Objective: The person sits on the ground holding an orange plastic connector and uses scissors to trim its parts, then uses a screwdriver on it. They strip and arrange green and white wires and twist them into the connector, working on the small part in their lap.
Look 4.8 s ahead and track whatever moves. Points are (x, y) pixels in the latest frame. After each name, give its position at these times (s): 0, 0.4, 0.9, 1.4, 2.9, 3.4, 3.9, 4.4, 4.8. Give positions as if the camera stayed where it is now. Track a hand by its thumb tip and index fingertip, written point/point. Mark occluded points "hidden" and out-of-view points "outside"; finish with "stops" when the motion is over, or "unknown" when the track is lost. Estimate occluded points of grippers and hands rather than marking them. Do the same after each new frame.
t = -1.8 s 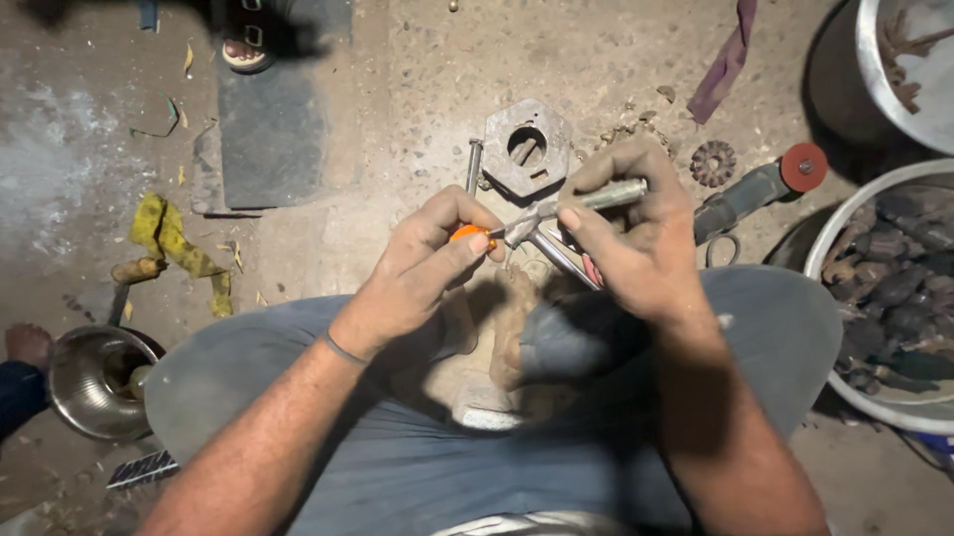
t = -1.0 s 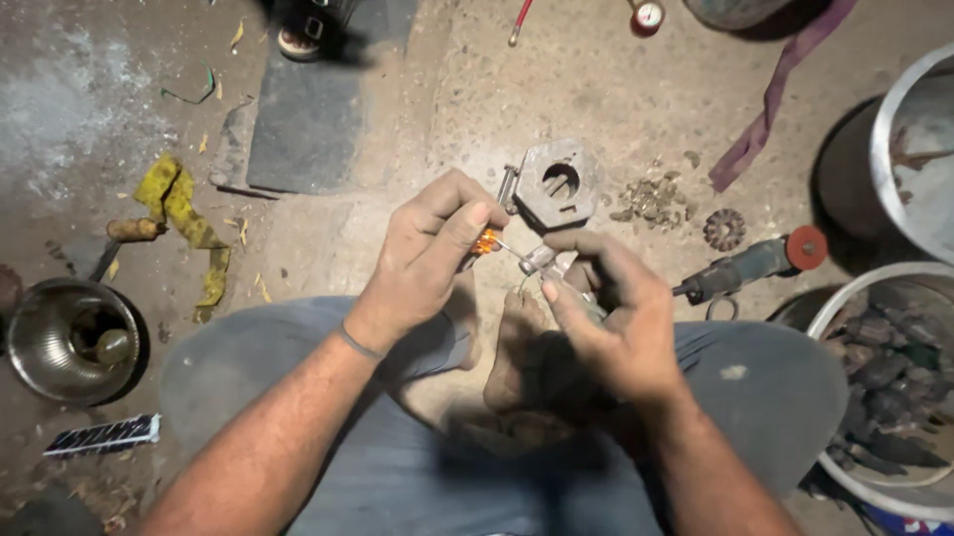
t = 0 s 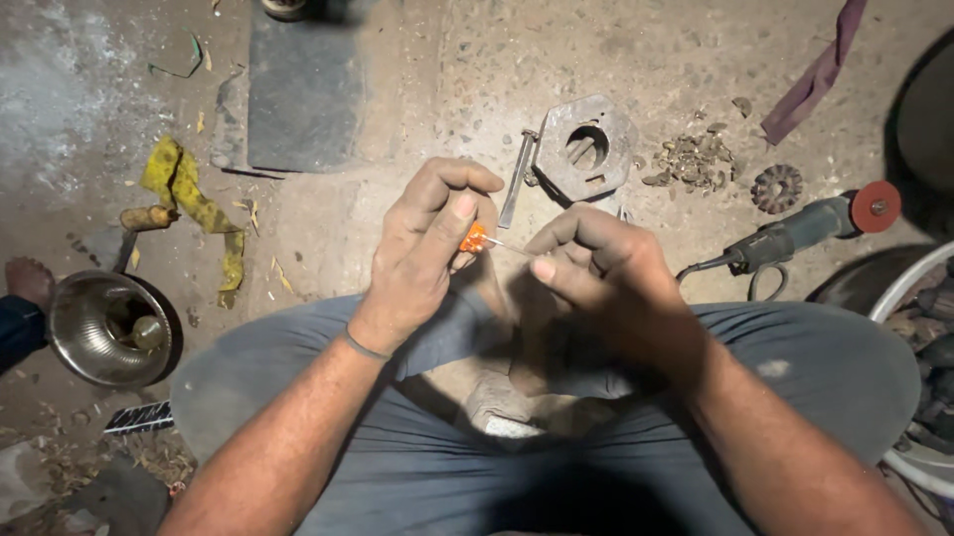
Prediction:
orange plastic connector: (473, 237) (477, 235) (486, 238) (491, 238) (497, 239) stops
green-handled screwdriver: (522, 252) (522, 250) (564, 264) (564, 250) (566, 254) (568, 256) (570, 258) (570, 255) (552, 247)
left hand: (469, 198)/(492, 188) (478, 194)/(499, 188) (488, 200)/(506, 187) (491, 202)/(509, 183) (499, 204)/(515, 183) (500, 204)/(517, 180) (498, 203)/(515, 181) (504, 211)/(523, 186) (490, 270)/(523, 196)
right hand: (540, 269)/(541, 268) (542, 266)/(540, 262) (543, 268)/(546, 253) (557, 258)/(564, 245) (550, 265)/(576, 259) (549, 266)/(568, 253) (553, 270)/(578, 245) (558, 264)/(564, 246) (569, 260)/(565, 247)

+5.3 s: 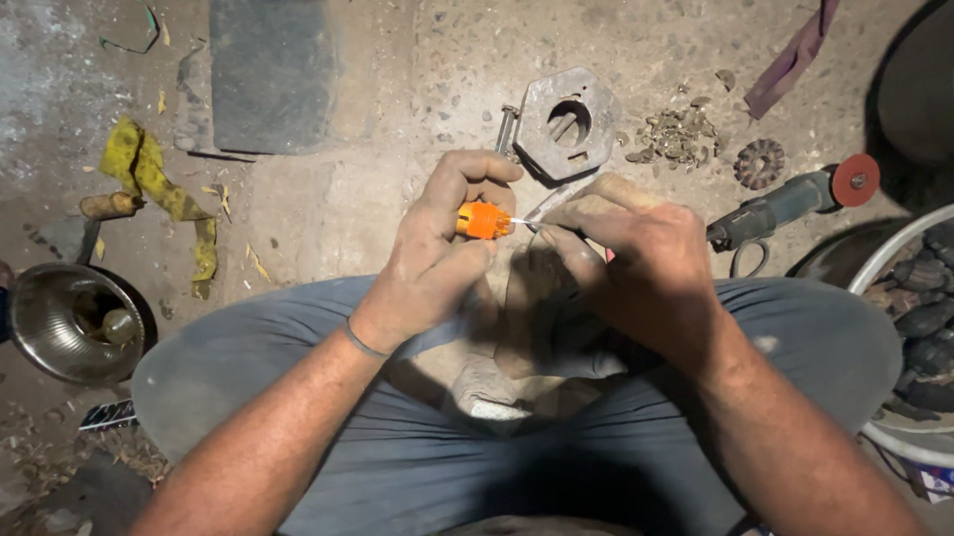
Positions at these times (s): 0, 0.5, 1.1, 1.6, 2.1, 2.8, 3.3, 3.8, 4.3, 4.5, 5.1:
orange plastic connector: (483, 220) (488, 222) (487, 221) (509, 214) (510, 214) (487, 181) (514, 202) (520, 207) (473, 180) (477, 201) (452, 167)
green-handled screwdriver: (532, 225) (538, 226) (533, 222) (580, 210) (567, 215) (611, 192) (582, 200) (588, 206) (550, 200) (522, 240) (522, 240)
short green wire: hidden hidden hidden hidden hidden hidden hidden hidden hidden (536, 294) (489, 264)
left hand: (483, 254)/(506, 175) (486, 257)/(512, 177) (481, 254)/(508, 173) (516, 238)/(527, 153) (531, 237)/(524, 136) (461, 168)/(509, 171) (486, 188)/(522, 175) (495, 194)/(527, 178) (430, 161)/(470, 166) (457, 173)/(481, 178) (506, 153)/(496, 152)
right hand: (554, 239)/(552, 217) (557, 239)/(553, 216) (555, 239)/(553, 221) (574, 224)/(569, 211) (563, 242)/(566, 235) (590, 208)/(584, 203) (570, 221)/(566, 213) (574, 222)/(567, 210) (550, 214)/(554, 205) (571, 208)/(574, 195) (533, 172)/(527, 158)

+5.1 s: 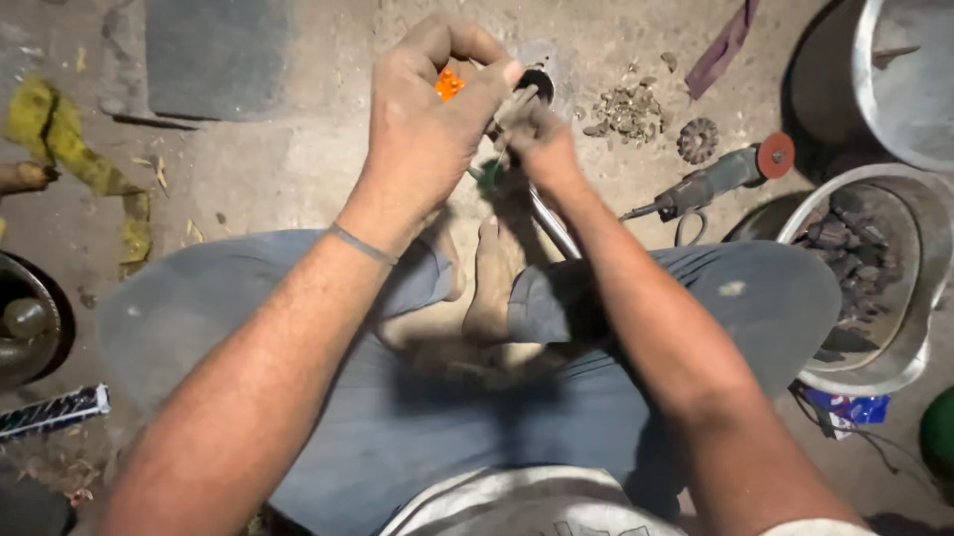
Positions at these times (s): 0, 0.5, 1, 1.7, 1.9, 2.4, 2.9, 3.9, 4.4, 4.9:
orange plastic connector: (449, 83) (467, 136) (507, 125) (565, 93) (597, 78) (531, 58) (499, 128) (509, 101) (464, 44) (460, 56)
short green wire: (489, 176) (698, 219) (749, 201) (872, 108) (803, 126) hidden hidden outside hidden hidden
red-handled scissors: (585, 212) (585, 212) (585, 212) (585, 212) (585, 212) (577, 175) (583, 158) (553, 160) (531, 154) (542, 135)
left hand: (503, 69)/(493, 69) (519, 138)/(526, 109) (564, 124)/(562, 114) (634, 83)/(637, 88) (674, 75)/(668, 81) (591, 13)/(601, 10) (543, 101)/(572, 82) (562, 102)/(562, 110) (525, 20)/(526, 31) (526, 40)/(524, 42)
right hand: (506, 127)/(500, 113) (569, 130)/(561, 115) (570, 160)/(570, 154) (602, 144)/(612, 150) (565, 210)/(591, 204) (558, 180)/(564, 180) (517, 149)/(510, 136) (525, 160)/(518, 137) (541, 178)/(502, 139) (511, 182)/(517, 138)

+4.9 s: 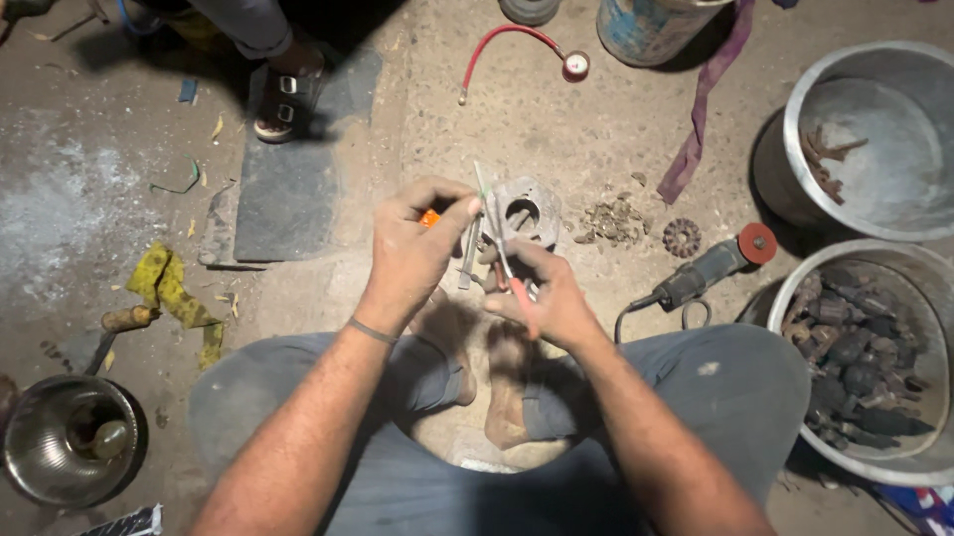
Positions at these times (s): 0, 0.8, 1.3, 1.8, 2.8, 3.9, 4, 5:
orange plastic connector: (429, 219) (458, 237) (458, 247) (433, 245) (470, 259) (466, 251) (468, 254) (445, 233)
short green wire: (467, 246) (498, 242) (501, 251) (500, 266) (498, 297) (516, 259) (518, 261) (537, 253)
red-handled scissors: (505, 261) (515, 237) (513, 246) (611, 212) (501, 286) stops
left hand: (472, 204)/(473, 205) (491, 226)/(496, 224) (491, 238)/(495, 236) (482, 238)/(482, 238) (499, 257)/(506, 252) (504, 256)/(503, 253) (505, 259)/(504, 254) (489, 224)/(487, 214)
right hand: (487, 298)/(491, 264) (510, 268)/(521, 236) (501, 280)/(519, 238) (577, 203)/(583, 202) (520, 254)/(523, 247) (528, 244)/(520, 233) (526, 248)/(520, 234) (515, 248)/(517, 243)

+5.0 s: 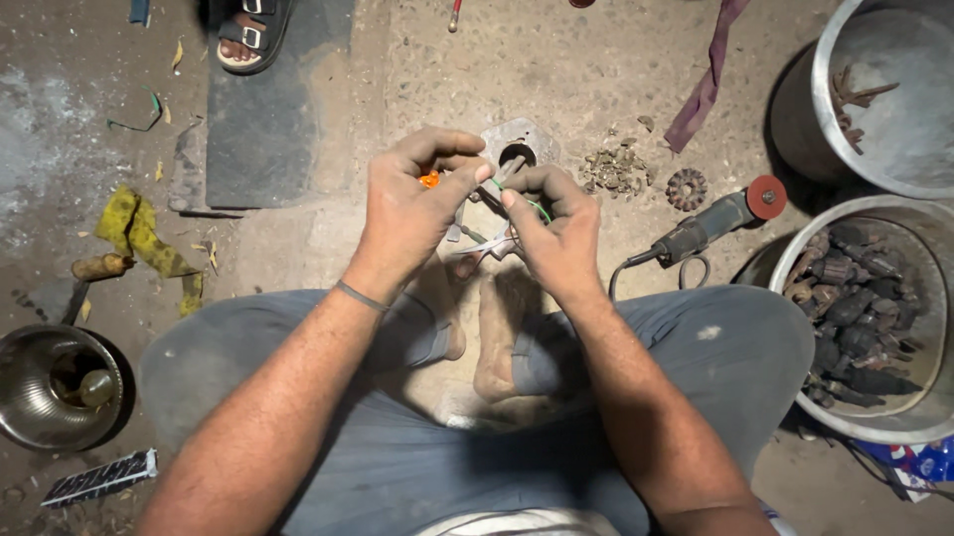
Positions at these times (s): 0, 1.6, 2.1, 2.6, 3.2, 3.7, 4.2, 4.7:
orange plastic connector: (429, 180) (418, 183) (436, 192) (444, 194) (475, 176) (467, 177) (423, 182) (448, 192)
short green wire: (534, 205) hidden hidden (548, 237) hidden hidden (509, 264) (515, 263)
left hand: (479, 171)/(478, 160) (466, 169)/(470, 172) (483, 179)/(487, 179) (489, 188)/(492, 178) (515, 176)/(507, 160) (504, 174)/(500, 164) (471, 171)/(469, 161) (499, 184)/(502, 157)

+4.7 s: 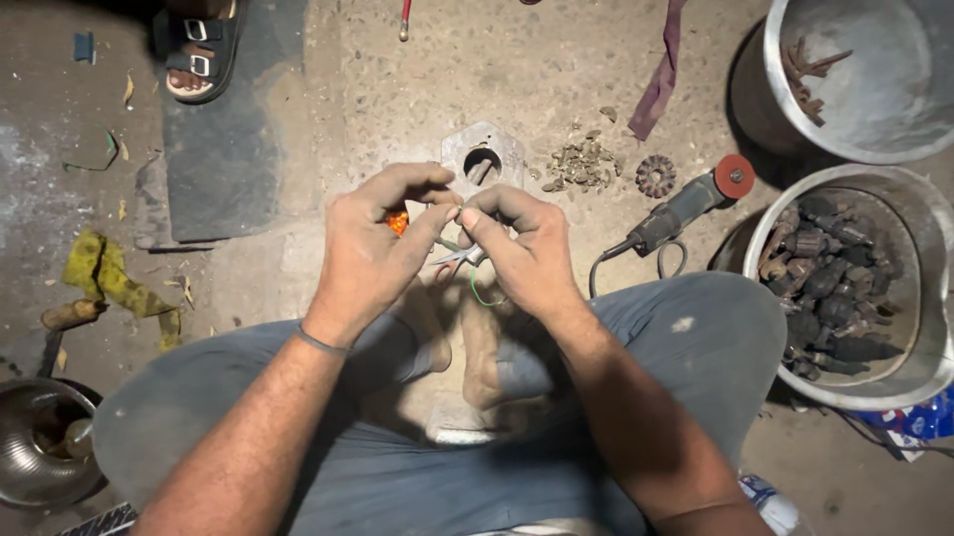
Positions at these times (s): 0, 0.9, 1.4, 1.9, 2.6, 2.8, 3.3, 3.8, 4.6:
orange plastic connector: (396, 220) (394, 222) (398, 223) (403, 225) (405, 217) (412, 245) (436, 214) (448, 218) (453, 217)
short green wire: (474, 283) (458, 215) (458, 212) (509, 178) (508, 222) (503, 217) (524, 199) (535, 211) (530, 201)
left hand: (446, 207)/(447, 179) (440, 205)/(441, 188) (444, 211)/(445, 201) (445, 217)/(442, 209) (456, 209)/(451, 208) (441, 210)/(446, 195) (465, 234)/(469, 159) (479, 240)/(476, 174) (480, 242)/(458, 195)
right hand: (470, 215)/(463, 221) (464, 216)/(464, 214) (468, 212)/(467, 210) (469, 217)/(467, 207) (469, 213)/(468, 201) (475, 208)/(478, 198) (504, 199)/(505, 190) (503, 207)/(510, 201) (507, 198)/(513, 192)

